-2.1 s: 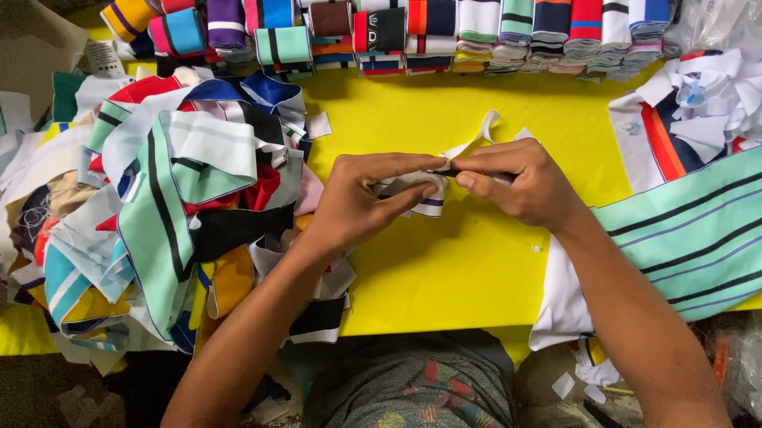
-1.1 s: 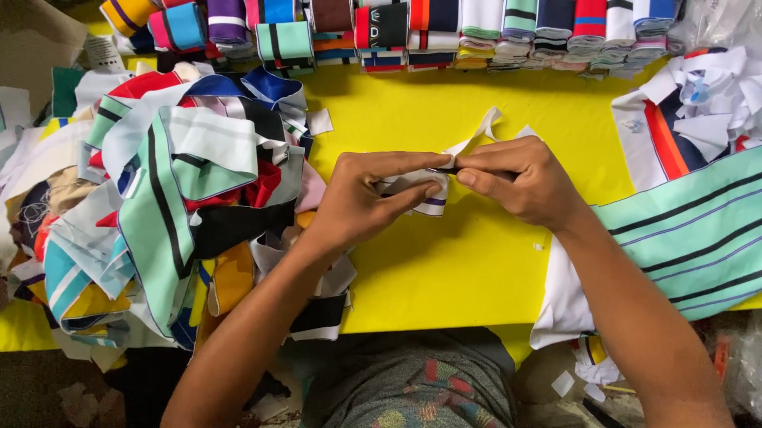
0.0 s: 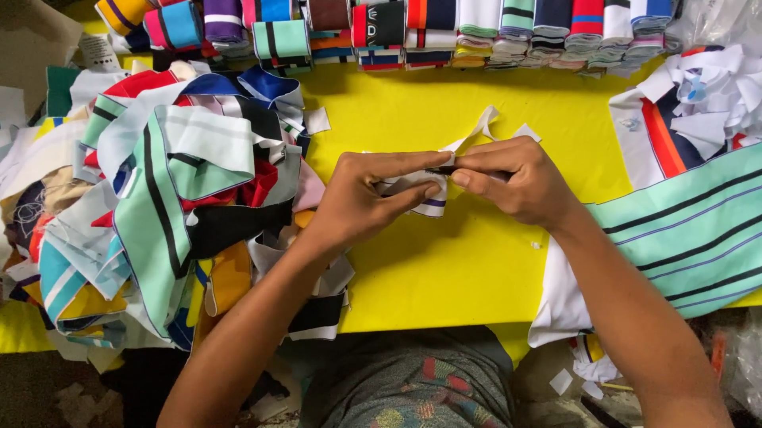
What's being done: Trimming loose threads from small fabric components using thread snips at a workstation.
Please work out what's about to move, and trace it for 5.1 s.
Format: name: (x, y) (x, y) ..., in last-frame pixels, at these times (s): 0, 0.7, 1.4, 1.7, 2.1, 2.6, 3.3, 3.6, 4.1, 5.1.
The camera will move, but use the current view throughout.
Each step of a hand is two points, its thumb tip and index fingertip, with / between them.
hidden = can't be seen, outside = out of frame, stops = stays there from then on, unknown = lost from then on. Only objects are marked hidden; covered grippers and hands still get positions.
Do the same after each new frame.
thread snips with black blades: (472, 172) (471, 174) (477, 174) (484, 165) (485, 161) (490, 159) (491, 159) (492, 155) (494, 149) (466, 172)
left hand: (435, 189)/(447, 155) (436, 193)/(449, 157) (431, 185)/(446, 148) (430, 176)/(450, 137) (412, 177)/(425, 165) (422, 180)/(421, 168) (421, 189)/(434, 181) (418, 189)/(435, 188) (425, 185)/(437, 166) (410, 168)/(428, 155)
right hand: (455, 170)/(436, 168) (455, 173)/(437, 172) (471, 175)/(449, 169) (464, 168)/(449, 147) (457, 173)/(460, 165) (472, 176)/(477, 178) (474, 177)/(476, 180) (475, 175)/(475, 175) (471, 163)/(469, 162) (461, 182)/(445, 174)

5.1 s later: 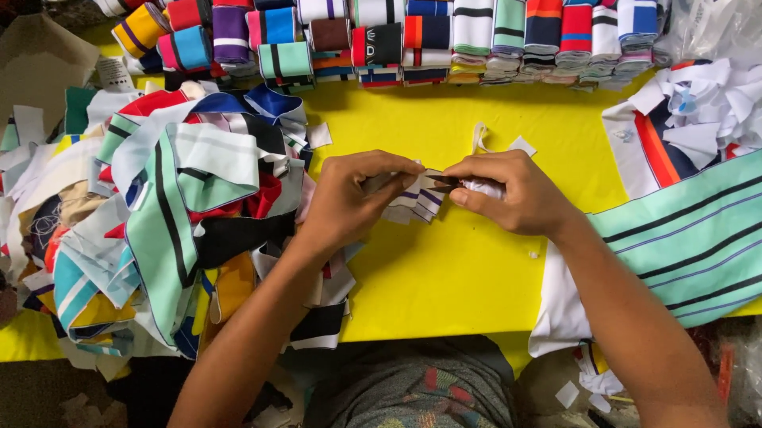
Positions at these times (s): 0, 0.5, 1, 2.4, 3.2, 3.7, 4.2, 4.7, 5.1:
thread snips with black blades: (462, 183) (465, 183) (469, 181) (466, 184) (467, 184) (465, 185) (463, 185) (464, 187) (482, 176)
left hand: (407, 179)/(424, 167) (414, 184)/(430, 166) (420, 190)/(433, 168) (426, 196)/(442, 171) (425, 196)/(443, 174) (426, 197)/(444, 173) (426, 198)/(444, 173) (427, 198)/(443, 174) (422, 194)/(444, 166)
right hand: (457, 192)/(442, 185) (455, 188)/(440, 181) (462, 186)/(445, 177) (460, 186)/(445, 183) (457, 182)/(442, 178) (453, 185)/(437, 178) (451, 185)/(434, 178) (457, 187)/(440, 179) (444, 190)/(435, 153)

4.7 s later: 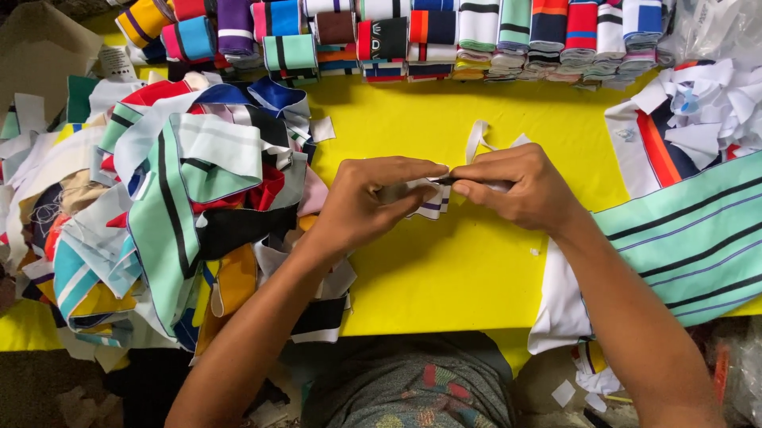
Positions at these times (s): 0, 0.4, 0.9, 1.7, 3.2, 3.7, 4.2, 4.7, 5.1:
thread snips with black blades: (468, 182) (486, 171) (476, 167) (480, 167) (471, 182) (472, 181) (467, 183) stops
left hand: (431, 192)/(448, 168) (426, 188)/(449, 160) (416, 178)/(425, 171) (427, 196)/(434, 188) (416, 193)/(435, 173) (417, 195)/(438, 171) (420, 198)/(443, 175) stops
right hand: (460, 182)/(444, 174) (448, 184)/(440, 147) (456, 177)/(455, 171) (464, 175)/(462, 175) (470, 188)/(456, 178) (467, 183)/(452, 180) stops

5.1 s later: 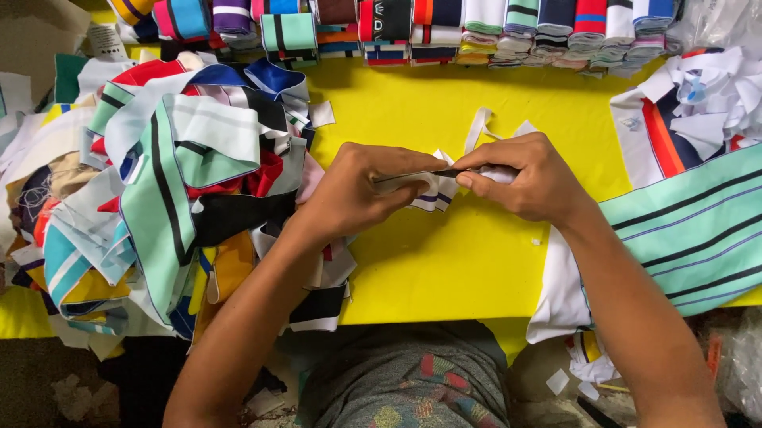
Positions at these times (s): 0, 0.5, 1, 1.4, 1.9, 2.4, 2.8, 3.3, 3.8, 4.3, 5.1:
thread snips with black blades: (469, 172) (471, 173) (469, 176) (471, 176) (484, 175) (473, 169) (471, 176) (482, 165) (489, 154) (487, 153) (499, 134)
left hand: (423, 186)/(449, 162) (426, 188)/(453, 163) (429, 188)/(455, 166) (430, 192)/(456, 169) (423, 184)/(451, 167) (415, 179)/(433, 167) (399, 162)/(385, 175) (412, 156)/(445, 138) (420, 178)/(443, 180) (429, 177)/(451, 169) (435, 181)/(451, 166)
right hand: (463, 176)/(452, 174) (467, 176)/(455, 172) (464, 181)/(453, 177) (464, 180)/(455, 178) (479, 179)/(465, 176) (447, 180)/(447, 171) (452, 192)/(452, 187) (467, 181)/(467, 179) (470, 171)/(468, 170) (467, 169)/(464, 169) (474, 144)/(469, 137)

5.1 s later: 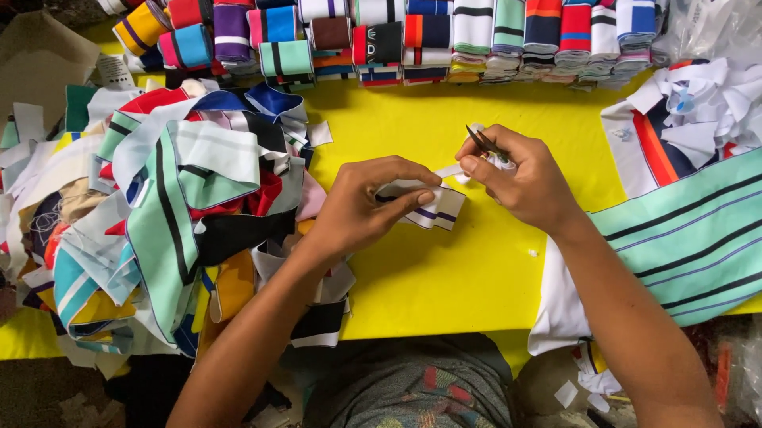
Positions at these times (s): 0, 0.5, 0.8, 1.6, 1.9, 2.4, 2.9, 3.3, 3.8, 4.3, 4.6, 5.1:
thread snips with black blades: (491, 149) (491, 150) (494, 147) (477, 181) (474, 173) (471, 182) (466, 185) (464, 182) stops
left hand: (429, 196)/(443, 182) (427, 194)/(438, 180) (425, 193)/(435, 179) (428, 192)/(441, 177) (426, 193)/(439, 171) (422, 189)/(436, 173) (425, 190)/(436, 168) stops
right hand: (467, 159)/(462, 151) (466, 157)/(463, 150) (465, 158)/(464, 146) (455, 188)/(444, 182) (475, 181)/(443, 174) (478, 186)/(445, 180) (467, 186)/(441, 185) (464, 182)/(441, 178) stops

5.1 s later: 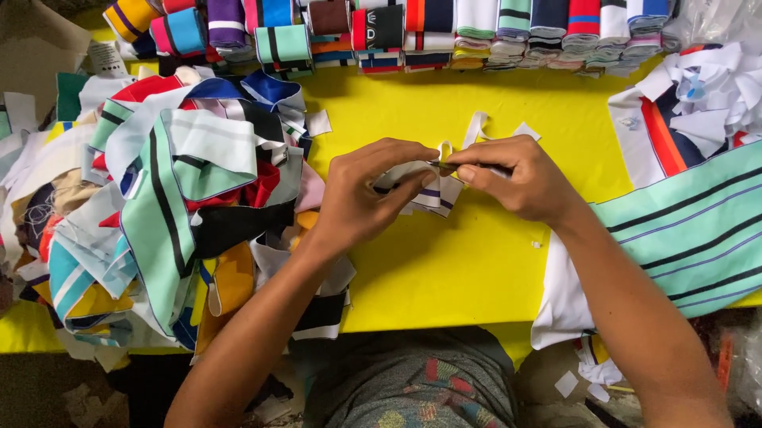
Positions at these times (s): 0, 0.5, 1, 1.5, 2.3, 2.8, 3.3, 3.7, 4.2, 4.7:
thread snips with black blades: (470, 168) (477, 157) (483, 169) (479, 170) (479, 159) (478, 160) (480, 157) (479, 161) (505, 117) (512, 115)
left hand: (427, 176)/(440, 152) (420, 175)/(435, 148) (421, 189)/(406, 179) (430, 190)/(436, 178) (416, 200)/(437, 185) (429, 181)/(442, 172) (429, 188)/(442, 178) (436, 197)/(451, 177) (439, 203)/(455, 190) (550, 299)/(612, 287)
right hand: (462, 167)/(445, 166) (449, 167)/(450, 157) (464, 187)/(469, 188) (458, 186)/(457, 187) (462, 175)/(459, 178) (461, 177)/(457, 180) (463, 175)/(461, 178) (461, 177)/(462, 174) (501, 106)/(475, 121) (508, 100)/(482, 122)

